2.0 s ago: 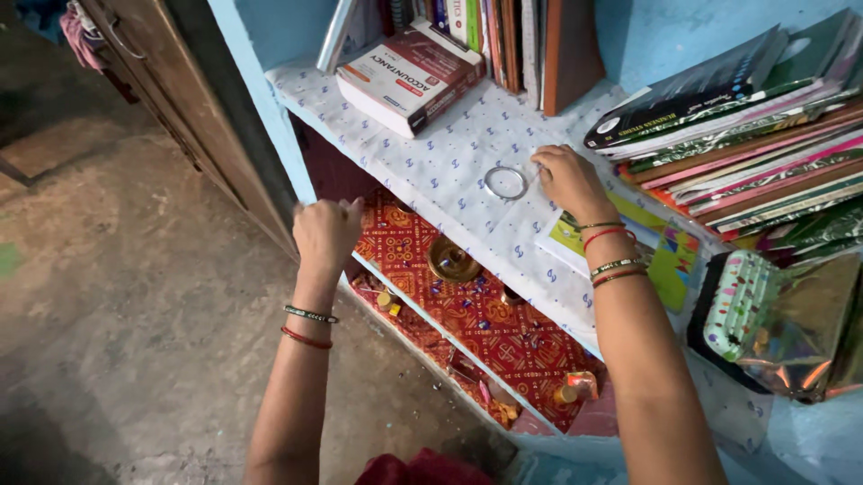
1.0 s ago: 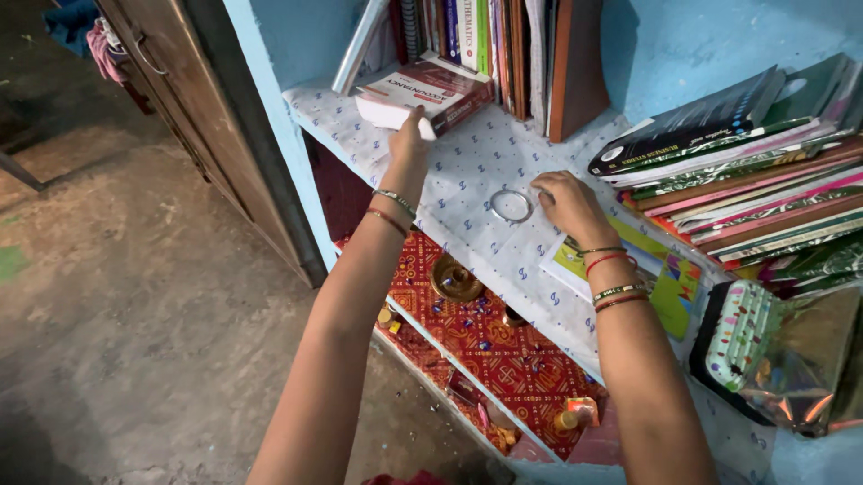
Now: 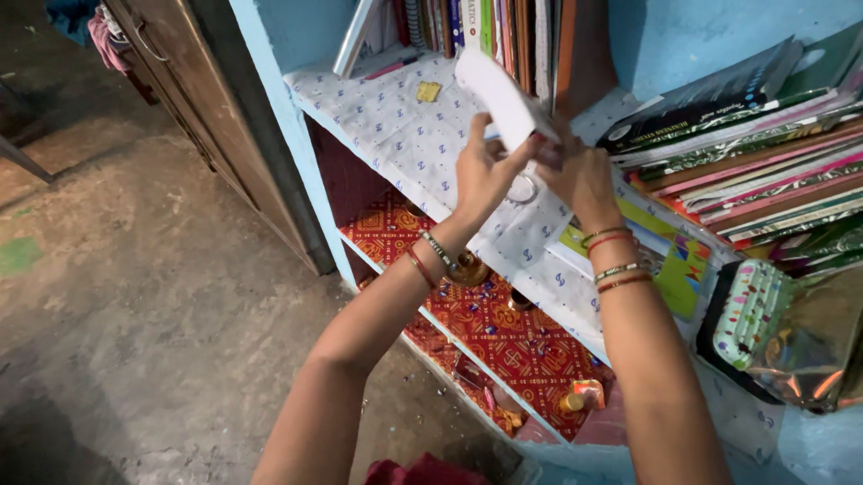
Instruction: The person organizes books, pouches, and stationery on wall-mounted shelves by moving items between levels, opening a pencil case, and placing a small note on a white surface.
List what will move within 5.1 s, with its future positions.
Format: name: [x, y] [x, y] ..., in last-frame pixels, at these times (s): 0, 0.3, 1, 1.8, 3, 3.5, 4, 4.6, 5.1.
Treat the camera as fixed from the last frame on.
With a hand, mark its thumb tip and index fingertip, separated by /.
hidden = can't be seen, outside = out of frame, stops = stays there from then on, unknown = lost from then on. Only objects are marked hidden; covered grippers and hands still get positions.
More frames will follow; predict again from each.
red and white Accountancy book: [510, 101] [568, 68] [640, 29] [601, 30] [603, 42] stops
blue pen: hidden [498, 136] [498, 136] [498, 136] hidden [452, 120] [452, 116] [475, 96] [527, 101]
pink pen with dark cap: [391, 67] [391, 67] [391, 67] [391, 67] [391, 67] [391, 67] [413, 54] [419, 53] [504, 117]
left hand: [533, 142]/[501, 116] [548, 173]/[539, 121] [547, 194]/[524, 160] [540, 191]/[520, 174] [516, 171]/[501, 137] [430, 105]/[436, 90] [412, 81]/[404, 52] [420, 92]/[425, 87] [482, 134]/[479, 126]
right hand: [539, 165]/[559, 105] [569, 135]/[590, 121] [620, 88]/[663, 69] [577, 89]/[616, 55] [494, 147]/[499, 145] [466, 127]/[463, 115] [464, 126]/[464, 117] [482, 113]/[482, 105] [517, 90]/[508, 105]

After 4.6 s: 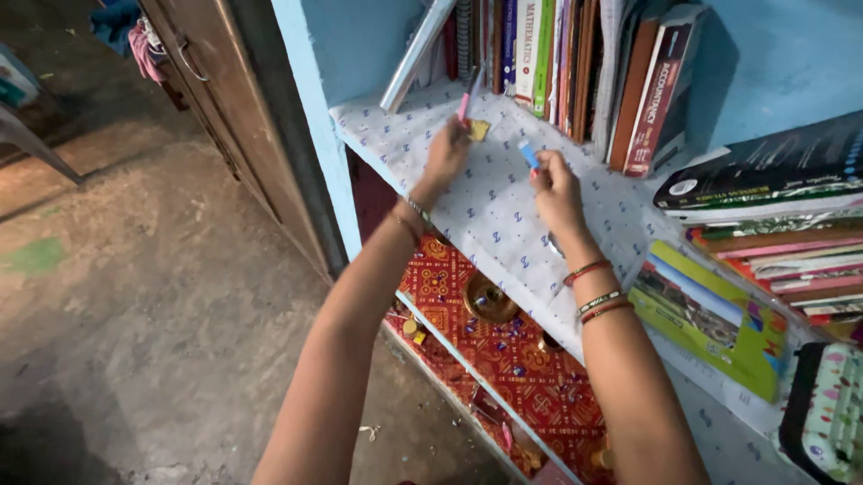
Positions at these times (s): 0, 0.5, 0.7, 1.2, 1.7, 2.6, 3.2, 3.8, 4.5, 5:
blue pen: [530, 156] [587, 165] [602, 158] [571, 165] [569, 171] [564, 175] [553, 178] [543, 185] [479, 226] [511, 202]
pink pen with dark cap: [467, 100] [560, 181] [561, 173] [565, 154] [565, 161] [561, 163] [548, 171] [538, 178] [515, 196] [499, 208]
small yellow paper note: [479, 131] [479, 131] [479, 131] [520, 138] [527, 177] [510, 180] [504, 189] [508, 196] [421, 239] [433, 231]
white shelf liner with blue print: [550, 263] [550, 263] [550, 263] [550, 263] [550, 263] [550, 263] [550, 263] [550, 263] [550, 262] [553, 241]
left hand: [462, 137]/[468, 132] [530, 191]/[525, 180] [503, 169]/[490, 146] [524, 196]/[513, 150] [508, 185]/[503, 174] [492, 186]/[497, 190] [502, 193]/[496, 179] [498, 186]/[502, 183] [420, 234]/[412, 226] [433, 232]/[428, 226]
right hand: [533, 171]/[533, 163] [574, 151]/[560, 163] [590, 146]/[578, 164] [551, 163]/[547, 170] [540, 174]/[536, 173] [527, 187]/[530, 164] [524, 197]/[523, 192] [513, 196]/[521, 192] [456, 260]/[471, 212] [492, 211]/[499, 209]

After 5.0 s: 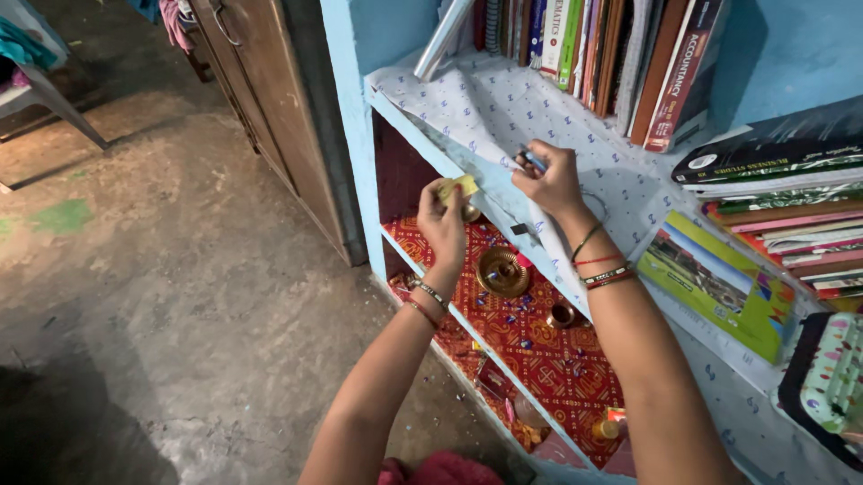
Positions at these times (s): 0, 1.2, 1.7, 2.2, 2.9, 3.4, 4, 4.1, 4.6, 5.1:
blue pen: [535, 162] [508, 177] [513, 171] [515, 169] [556, 157] [574, 157] [598, 133] [600, 129] [579, 133] [589, 146]
pink pen with dark cap: [525, 164] [500, 172] [507, 165] [510, 162] [554, 150] [572, 151] hidden hidden hidden hidden
clear plastic roll: [444, 36] [444, 36] [444, 36] outside [528, 47] [548, 86] [559, 87] [552, 84] [562, 96] [562, 96]
white shelf liner with blue print: [573, 202] [573, 215] [577, 221] stops
left hand: [457, 191]/[452, 184] [416, 120]/[408, 120] [437, 100]/[414, 66] [458, 90]/[450, 66] [544, 140]/[551, 131] [581, 141]/[586, 134] [558, 120]/[541, 100] [555, 121]/[545, 98] [509, 158]/[481, 129] [577, 248]/[556, 197]
right hand: [516, 170]/[523, 169] [494, 187]/[483, 165] [495, 179]/[494, 161] [498, 177]/[497, 160] [541, 135]/[542, 132] [566, 127]/[572, 122] [592, 113]/[597, 117] [593, 110]/[596, 115] [575, 135]/[583, 136] [587, 156]/[594, 155]

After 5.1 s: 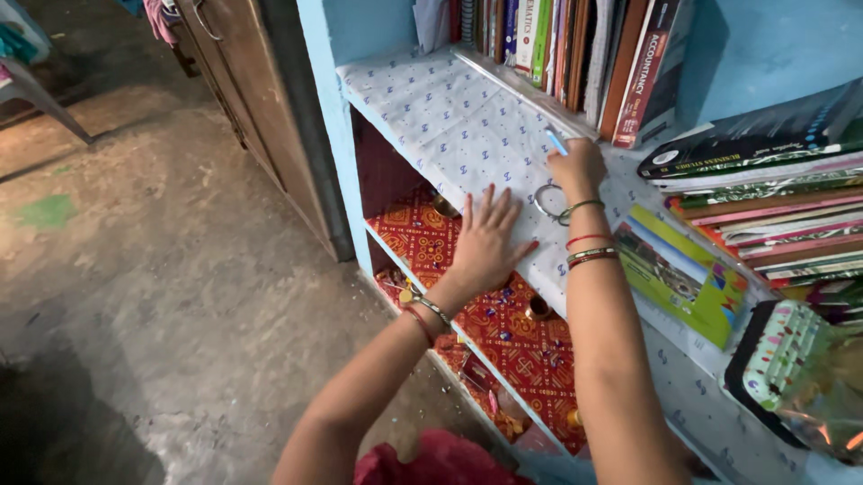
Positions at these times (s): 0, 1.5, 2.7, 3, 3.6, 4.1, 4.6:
blue pen: [557, 143] [497, 111] [555, 168] [573, 202] [710, 295] [740, 302] [768, 306]
pink pen with dark cap: hidden hidden [554, 146] [568, 197] [700, 292] [732, 296] hidden
silver metal bangle: [553, 201] [467, 128] [386, 72] stops
lime green booklet: [678, 275] [678, 275] [678, 275] [678, 275] [678, 275] [674, 269] [622, 232]
left hand: [536, 240]/[518, 192] [532, 239]/[510, 194] [520, 234]/[506, 196] [522, 234]/[508, 198] [546, 232]/[542, 217] [640, 237]/[603, 230] [571, 207]/[550, 195]
right hand: [554, 152]/[561, 151] [483, 128]/[485, 132] [528, 142]/[534, 162] [544, 194]/[543, 217] [692, 281]/[687, 282] [715, 287]/[715, 283] [739, 293]/[733, 287]

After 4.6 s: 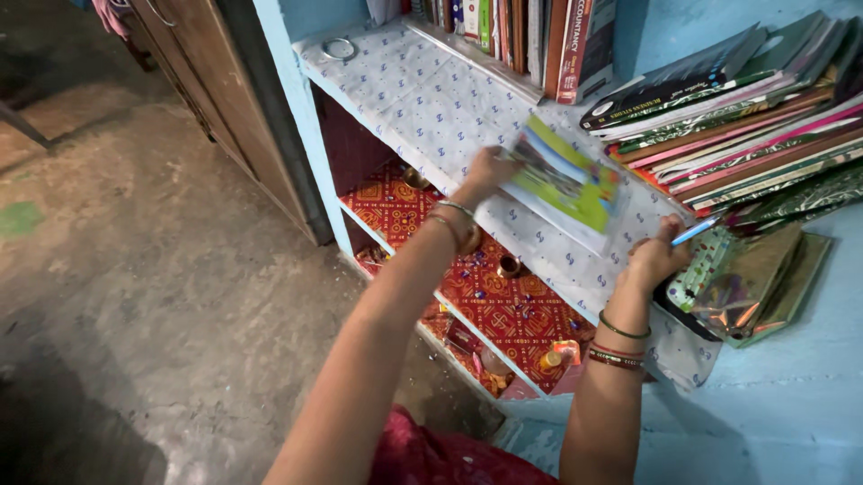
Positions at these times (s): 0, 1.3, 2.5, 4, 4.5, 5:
blue pen: [692, 232] [607, 220] [610, 220] [618, 167] stops
pink pen with dark cap: hidden [593, 217] [600, 219] [605, 165] stops
lime green booklet: [566, 179] [617, 44] [645, 89] [646, 87] [690, 28] [649, 97]
left hand: [521, 162]/[504, 154] [571, 103]/[574, 61] [544, 198]/[533, 159] [533, 190]/[526, 163] stops
right hand: [668, 223]/[664, 218] [585, 223]/[591, 223] [587, 225]/[598, 222] [620, 104]/[616, 110] [724, 5]/outside [695, 58]/[735, 38]

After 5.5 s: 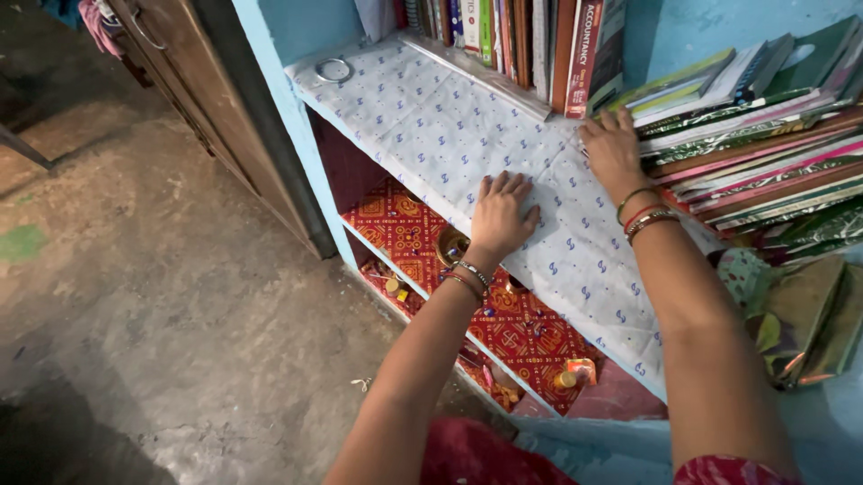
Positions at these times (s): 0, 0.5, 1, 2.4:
left hand: [536, 209]/[527, 183] [537, 209]/[528, 181] [533, 194]/[519, 150] outside
right hand: [590, 139]/[583, 127] [595, 130]/[590, 123] [524, 181]/[516, 145] [432, 237]/[454, 184]

